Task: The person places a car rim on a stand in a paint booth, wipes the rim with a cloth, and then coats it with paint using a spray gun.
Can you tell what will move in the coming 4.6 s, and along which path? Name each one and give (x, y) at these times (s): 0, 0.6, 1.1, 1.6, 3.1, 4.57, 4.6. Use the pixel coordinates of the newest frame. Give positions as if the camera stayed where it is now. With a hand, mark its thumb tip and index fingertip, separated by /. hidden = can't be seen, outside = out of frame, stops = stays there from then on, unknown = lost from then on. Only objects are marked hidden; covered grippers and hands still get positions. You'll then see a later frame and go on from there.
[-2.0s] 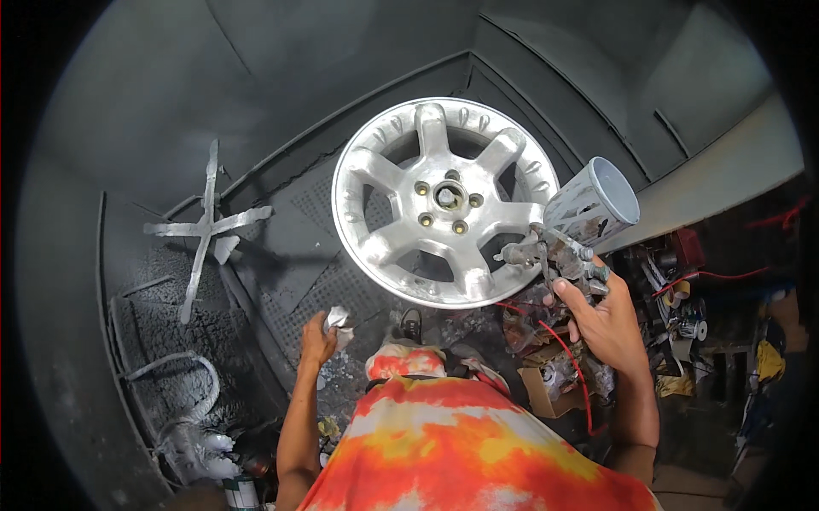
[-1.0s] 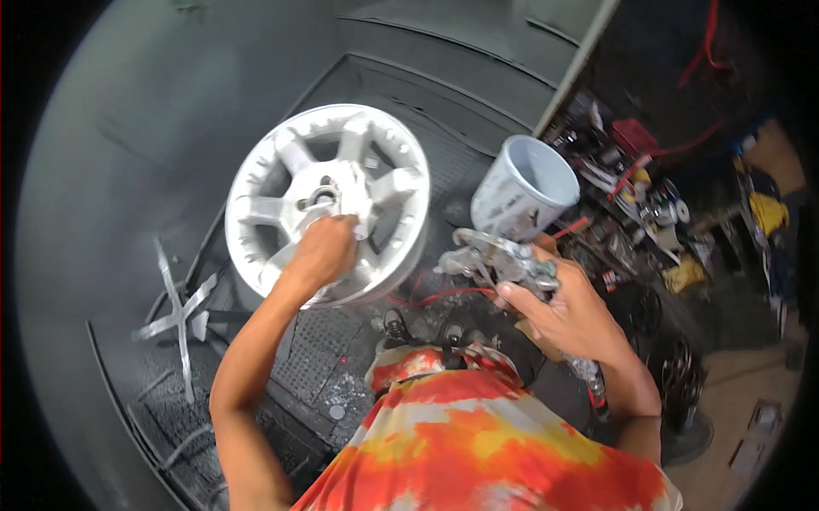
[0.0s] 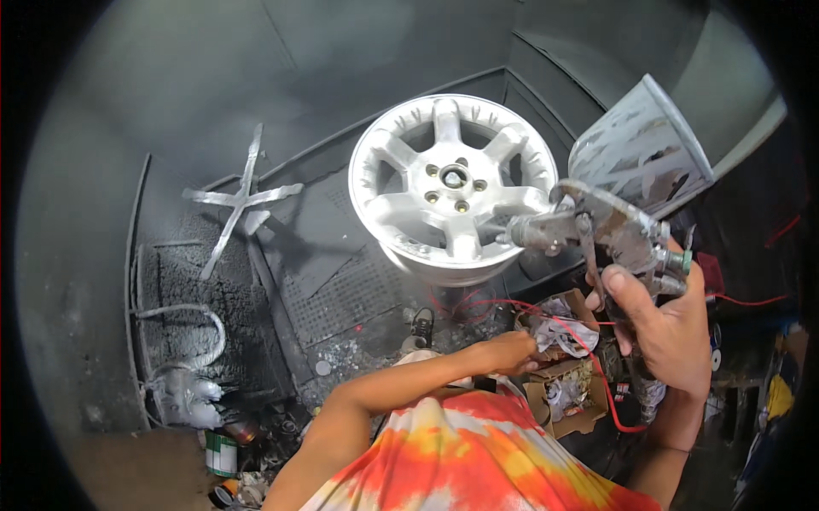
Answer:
paint spray gun with cup: (614, 227) (554, 126) (524, 72) (534, 63) (655, 241) (581, 174) (579, 173)
left hand: (532, 368)/(534, 357) (407, 323)/(404, 325) (378, 233)/(389, 243) (384, 198)/(400, 205) (405, 324)/(407, 331) (432, 295)/(438, 298) (436, 299)/(442, 302)
right hand: (610, 269)/(604, 244) (559, 153)/(559, 155) (520, 96)/(529, 99) (526, 79)/(535, 89) (653, 274)/(654, 252) (572, 202)/(576, 191) (571, 202)/(575, 191)

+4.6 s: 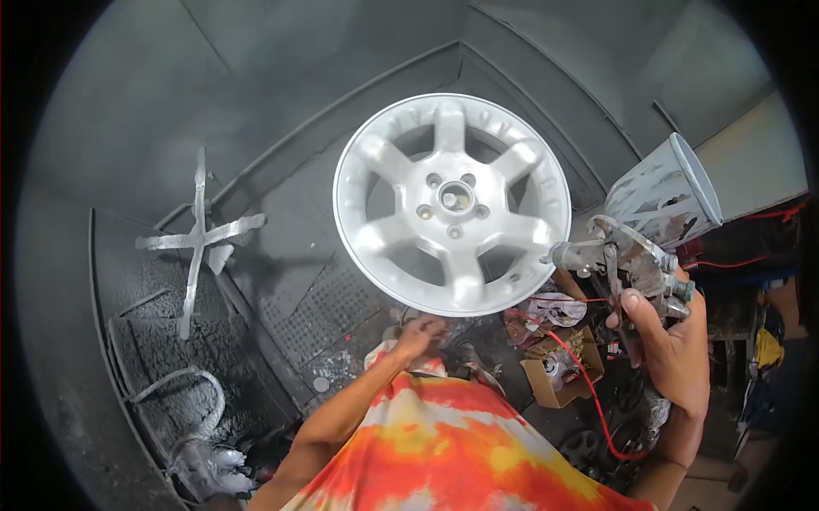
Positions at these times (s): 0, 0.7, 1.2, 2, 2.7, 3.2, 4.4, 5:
silver six-spoke car rim: (454, 203) (451, 196) (451, 196) (452, 208) (463, 227) (467, 230) (475, 222) (481, 223)
paint spray gun with cup: (633, 253) (634, 256) (634, 254) (659, 217) (664, 284) (662, 307) stops
left hand: (438, 321)/(443, 320) (419, 328)/(423, 329) (418, 329)/(423, 329) (368, 283)/(387, 278) (418, 302)/(432, 296) (432, 304)/(444, 297) (426, 295)/(444, 294) (436, 297)/(454, 296)
right hand: (628, 293)/(625, 267) (624, 290)/(620, 267) (625, 286)/(621, 265) (646, 254)/(643, 237) (659, 326)/(656, 298) (661, 346)/(658, 316) (659, 348)/(658, 317) (655, 345)/(657, 322)

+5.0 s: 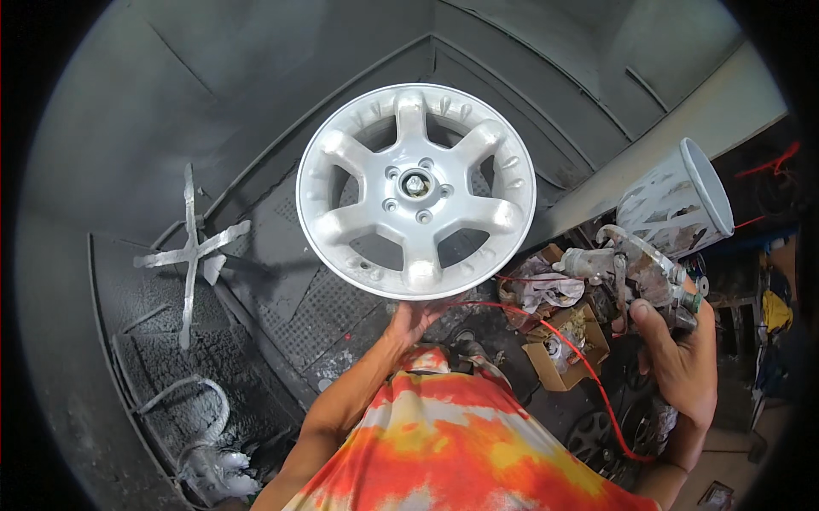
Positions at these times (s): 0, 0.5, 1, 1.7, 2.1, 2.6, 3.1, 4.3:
paint spray gun with cup: (642, 264) (643, 274) (657, 208) (654, 172) (632, 180) (656, 196) (632, 171) (532, 275)
left hand: (417, 283)/(437, 281) (413, 283)/(434, 284) (329, 249)/(345, 244) (350, 273)/(377, 269) (349, 271)/(379, 266) (339, 239)/(351, 231) (347, 230)/(351, 223) (467, 295)/(477, 299)
right hand: (636, 304)/(636, 278) (639, 312)/(636, 283) (654, 243)/(651, 212) (649, 203)/(643, 181) (635, 214)/(628, 199) (647, 239)/(644, 221) (624, 213)/(623, 207) (530, 331)/(528, 306)

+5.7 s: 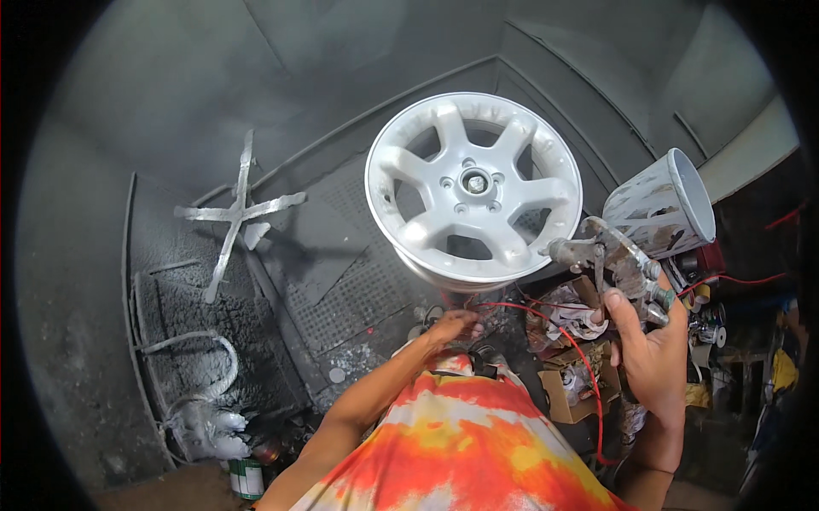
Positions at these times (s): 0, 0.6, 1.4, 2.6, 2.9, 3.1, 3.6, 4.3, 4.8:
silver six-spoke car rim: (475, 188) (475, 188) (472, 191) (468, 201) (464, 203) (464, 202) (457, 202) (461, 194) (465, 197)
paint spray gun with cup: (623, 258) (592, 267) (694, 262) (689, 191) (687, 183) (708, 180) (682, 184) stops
left hand: (476, 315)/(481, 320) (435, 288)/(444, 287) (476, 293)/(484, 292) (411, 264)/(425, 270) (377, 242)/(398, 241) (376, 242)/(400, 237) (395, 272)/(414, 265) (393, 196)/(407, 196) (402, 227)/(412, 227)
right hand: (609, 295)/(606, 274) (586, 318)/(587, 297) (684, 291)/(683, 273) (686, 214)/(683, 215) (682, 210)/(679, 208) (700, 206)/(698, 203) (679, 212)/(676, 207) (676, 210)/(674, 207) (677, 207)/(675, 200)

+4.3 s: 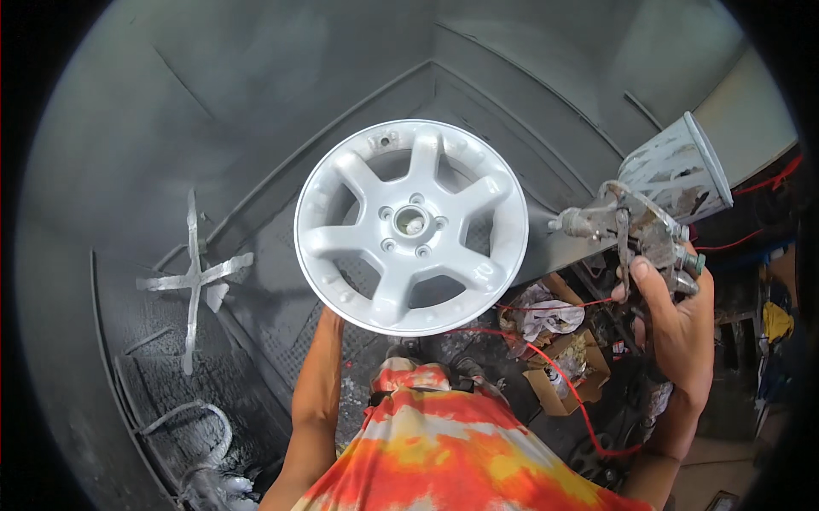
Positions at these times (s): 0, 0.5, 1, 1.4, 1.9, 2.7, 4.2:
silver six-spoke car rim: (411, 226) (416, 228) (419, 231) (423, 236) stops
paint spray gun with cup: (642, 225) (644, 218) (618, 168) (610, 158) (528, 161) (512, 145) (499, 164)
left hand: (342, 241)/(356, 237) (357, 271)/(367, 267) (357, 237)/(364, 235) (355, 239)/(362, 236) (347, 258)/(354, 255) (349, 301)/(357, 298) (406, 345)/(409, 342)
right hand: (640, 258)/(637, 246) (641, 251)/(639, 236) (618, 199)/(616, 195) (605, 195)/(605, 193) (528, 191)/(529, 186) (506, 181)/(507, 163) (488, 201)/(491, 184)

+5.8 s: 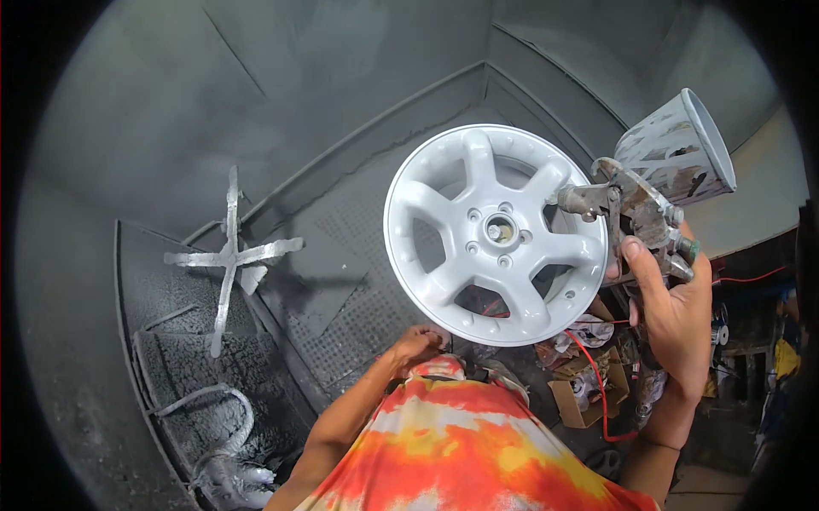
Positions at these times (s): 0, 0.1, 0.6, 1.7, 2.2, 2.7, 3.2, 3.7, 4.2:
silver six-spoke car rim: (498, 234) (496, 233) (496, 237) (487, 235) (486, 214) (475, 224) (470, 217) (456, 209) (454, 215)
paint spray gun with cup: (636, 206) (621, 209) (634, 194) (683, 267) (553, 114) (664, 127) (710, 263) (668, 353) (649, 374)
left hand: (440, 337)/(446, 335) (426, 332)/(433, 330) (426, 324)/(430, 325) (397, 249)/(402, 247) (480, 335)/(484, 337) (427, 318)/(434, 320) (401, 303)/(410, 300) (410, 301)/(418, 302) (437, 320)/(445, 318)
right hand: (626, 245)/(624, 227) (614, 245)/(611, 232) (624, 234)/(622, 217) (674, 305)/(675, 280) (550, 156)/(550, 149) (652, 144)/(646, 138) (700, 288)/(696, 269) (653, 379)/(662, 360) (636, 403)/(642, 385)

